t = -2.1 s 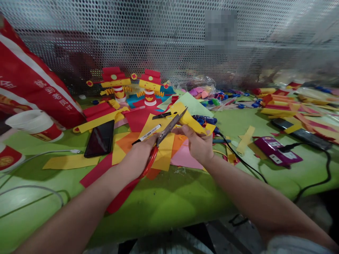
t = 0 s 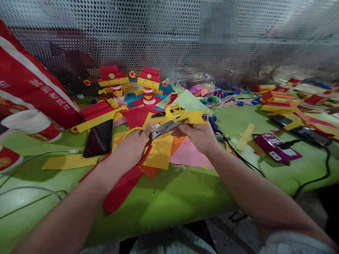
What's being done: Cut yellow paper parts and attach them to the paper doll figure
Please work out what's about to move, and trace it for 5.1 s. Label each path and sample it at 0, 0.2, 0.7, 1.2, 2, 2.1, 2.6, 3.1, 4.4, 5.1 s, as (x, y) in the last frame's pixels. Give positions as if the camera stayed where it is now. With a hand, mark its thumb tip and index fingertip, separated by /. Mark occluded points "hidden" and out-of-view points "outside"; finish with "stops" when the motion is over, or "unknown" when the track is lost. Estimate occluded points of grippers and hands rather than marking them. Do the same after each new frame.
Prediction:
yellow paper strip with cut-outs: (188, 116) (187, 118) (185, 118) (184, 119) (182, 120) (182, 120) (181, 121) (181, 121) (174, 120) (176, 120)
left hand: (140, 142)/(150, 126) (140, 142)/(149, 128) (142, 143)/(152, 127) (145, 145)/(156, 127) (144, 144)/(154, 127) (143, 144)/(154, 127) (141, 142)/(150, 127) (141, 142)/(150, 128) (142, 143)/(149, 133) (144, 143)/(149, 134)

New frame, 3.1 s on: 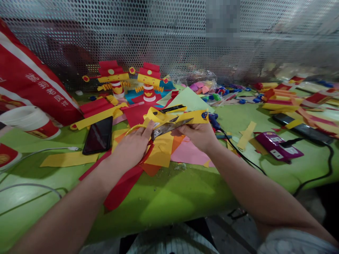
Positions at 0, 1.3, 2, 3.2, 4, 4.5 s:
right hand: (175, 127)/(174, 127) (177, 126)/(178, 128) (175, 125)/(176, 127) (176, 124)/(177, 127) (179, 120)/(178, 125) (177, 121)/(177, 127)

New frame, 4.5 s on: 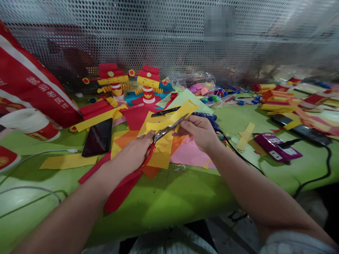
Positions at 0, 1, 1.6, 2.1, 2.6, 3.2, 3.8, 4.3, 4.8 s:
scissors with red and yellow handles: (155, 136) (154, 137) (153, 138) (151, 138) (153, 139) (152, 129) (155, 131) (148, 128) (151, 132)
yellow paper strip with cut-outs: (175, 119) (169, 124) (170, 123) (168, 124) (166, 113) (168, 123) stops
small yellow paper cutout: hidden hidden hidden hidden hidden (166, 145) (164, 148) (161, 143) (171, 129)
right hand: (176, 123)/(176, 129) (180, 128)/(178, 133) (181, 128)/(183, 134) (180, 131)/(173, 133) (180, 128)/(179, 135) (165, 149)/(169, 152) (165, 156)/(166, 159) (160, 146)/(162, 145) (168, 129)/(169, 129)

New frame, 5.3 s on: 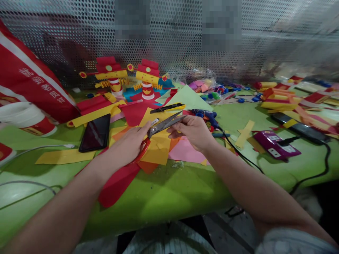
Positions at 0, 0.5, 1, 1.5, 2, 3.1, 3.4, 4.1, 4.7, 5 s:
scissors with red and yellow handles: (151, 131) (150, 131) (151, 132) (151, 132) (149, 129) (133, 129) stops
small yellow paper cutout: hidden hidden hidden hidden (169, 126) (154, 129) (156, 131) (158, 138) (163, 136) (163, 133)
left hand: (140, 141)/(151, 123) (137, 140)/(149, 122) (138, 141)/(149, 125) (137, 140)/(150, 126) (136, 138)/(149, 124) (158, 136)/(156, 139) (155, 138)/(154, 141) (155, 143)/(155, 146) (163, 152)/(158, 150) (157, 145)/(159, 147)
right hand: (168, 125)/(170, 126) (169, 127)/(169, 126) (168, 129)/(169, 128) (168, 128)/(169, 129) (167, 126)/(168, 125) (162, 142)/(152, 130) (163, 136)/(158, 123) (159, 141)/(160, 138) (163, 135)/(164, 135) (162, 133)/(166, 131)

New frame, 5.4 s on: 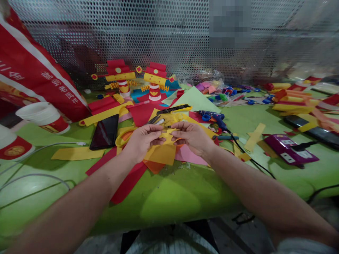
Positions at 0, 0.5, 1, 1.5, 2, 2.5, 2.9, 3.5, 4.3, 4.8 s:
small yellow paper cutout: (167, 133) (167, 133) (168, 135) (167, 131) (166, 130) (167, 129) (165, 129) (166, 134) (173, 129) (175, 125)
left hand: (163, 134)/(162, 130) (165, 135)/(166, 129) (168, 143)/(169, 134) (165, 135)/(161, 135) (162, 134)/(158, 132) (160, 131)/(158, 133) (162, 133)/(160, 123) (165, 139)/(168, 123) (141, 140)/(141, 139) (136, 140)/(139, 134)
right hand: (169, 134)/(173, 129) (167, 136)/(173, 134) (167, 134)/(173, 133) (171, 130)/(175, 130) (172, 131)/(174, 128) (173, 128)/(174, 122) (174, 130)/(171, 128) (166, 142)/(169, 143) (172, 127)/(175, 132) (177, 122)/(178, 127)

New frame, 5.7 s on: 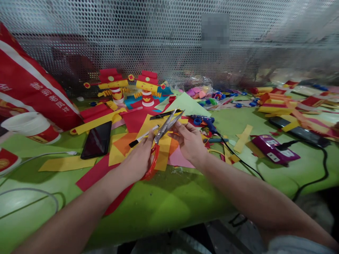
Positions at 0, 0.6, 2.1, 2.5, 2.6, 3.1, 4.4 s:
scissors with red and yellow handles: (147, 137) (158, 138) (157, 137) (147, 129) stops
small yellow paper cutout: (176, 116) (177, 116) (179, 124) (171, 127) (166, 133) (156, 139) (160, 139)
right hand: (176, 122)/(176, 126) (174, 125)/(174, 127) (173, 125)/(174, 128) (168, 129)/(168, 132) (164, 136)/(162, 137) (162, 146)/(153, 148) (160, 138)/(163, 138)

